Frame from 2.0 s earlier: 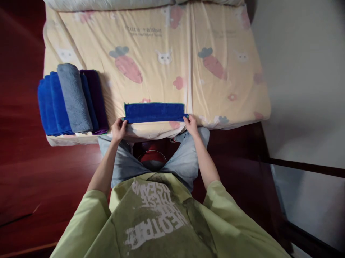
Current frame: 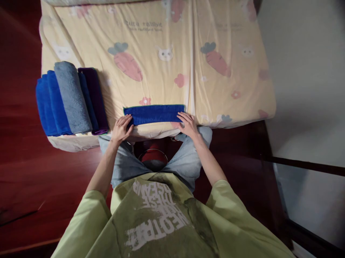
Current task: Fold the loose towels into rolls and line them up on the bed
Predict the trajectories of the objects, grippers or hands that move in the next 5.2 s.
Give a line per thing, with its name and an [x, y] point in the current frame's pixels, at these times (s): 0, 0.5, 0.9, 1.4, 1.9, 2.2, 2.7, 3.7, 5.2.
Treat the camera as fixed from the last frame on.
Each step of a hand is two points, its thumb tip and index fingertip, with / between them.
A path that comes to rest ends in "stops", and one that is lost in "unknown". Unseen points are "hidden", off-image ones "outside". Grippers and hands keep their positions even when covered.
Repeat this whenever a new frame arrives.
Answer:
blue towel: [155, 115] [154, 113] [155, 112] [155, 113] [154, 112] [158, 114] [159, 114] [53, 104] [60, 103]
left hand: [133, 126]/[135, 117] [125, 124]/[129, 115] [125, 117]/[123, 115] [124, 113]/[120, 111] [125, 112]/[126, 109] [134, 121]/[135, 112] [132, 116]/[134, 115] [67, 148]/[76, 147] [83, 140]/[86, 137]
right hand: [181, 123]/[176, 116] [185, 120]/[178, 113] [184, 112]/[184, 113] [184, 109]/[185, 115] [184, 112]/[184, 109] [181, 119]/[176, 113] [183, 116]/[181, 113] [29, 49]/[46, 54] [68, 75]/[63, 72]

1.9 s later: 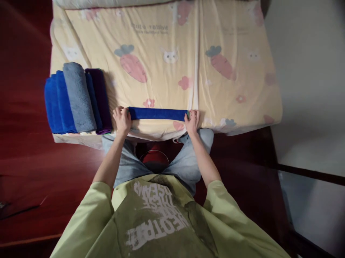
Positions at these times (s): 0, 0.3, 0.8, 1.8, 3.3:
blue towel: [158, 114] [161, 115] [163, 116] [61, 103] [68, 102]
left hand: [130, 113]/[130, 110] [137, 122]/[139, 113] [136, 117]/[137, 116] [73, 146]/[81, 145] [88, 139]/[90, 136]
right hand: [187, 114]/[188, 112] [184, 121]/[180, 115] [187, 119]/[184, 115] [42, 51]/[57, 56] [77, 76]/[72, 73]

